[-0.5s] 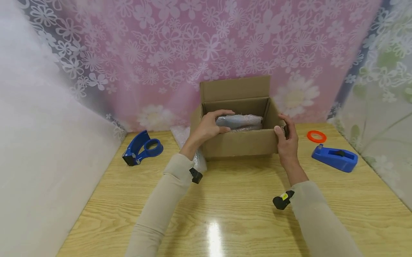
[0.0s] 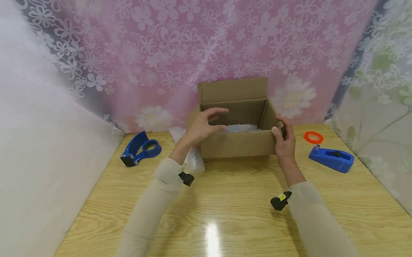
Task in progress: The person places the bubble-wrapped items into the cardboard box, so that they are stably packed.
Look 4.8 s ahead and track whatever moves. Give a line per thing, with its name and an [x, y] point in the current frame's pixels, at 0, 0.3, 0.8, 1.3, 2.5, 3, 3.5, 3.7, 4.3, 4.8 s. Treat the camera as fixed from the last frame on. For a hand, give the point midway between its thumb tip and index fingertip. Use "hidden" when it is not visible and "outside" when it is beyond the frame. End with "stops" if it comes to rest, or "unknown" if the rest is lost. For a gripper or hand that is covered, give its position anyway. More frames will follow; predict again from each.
bubble-wrapped pink and teal item: [194, 157] [194, 157] [194, 157] [194, 157] [189, 154] [182, 155] [171, 152] [167, 145] [161, 135] [159, 128]
left hand: [231, 119] [205, 117] [181, 126] [189, 144] [189, 148] [182, 149] [171, 145] [166, 141] [158, 131] [154, 125]

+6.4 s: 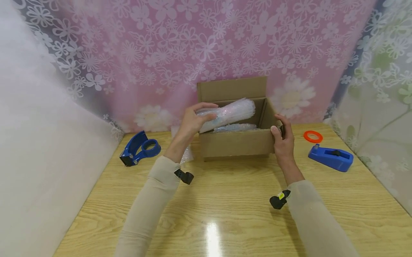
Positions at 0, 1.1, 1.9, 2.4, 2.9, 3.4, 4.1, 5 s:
bubble-wrapped pink and teal item: [227, 115] [238, 125] [236, 126] [233, 125] stops
left hand: [222, 111] [234, 122] [230, 121] [216, 111] [180, 121] [177, 129] [185, 138] [178, 136]

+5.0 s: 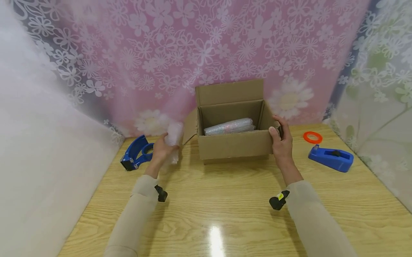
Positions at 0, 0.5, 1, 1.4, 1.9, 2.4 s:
bubble-wrapped white item: [173, 143] [164, 136] [170, 124] [190, 112] [221, 108] [240, 116]
left hand: [178, 139] [169, 132] [175, 122] [190, 113] [219, 110] [236, 118]

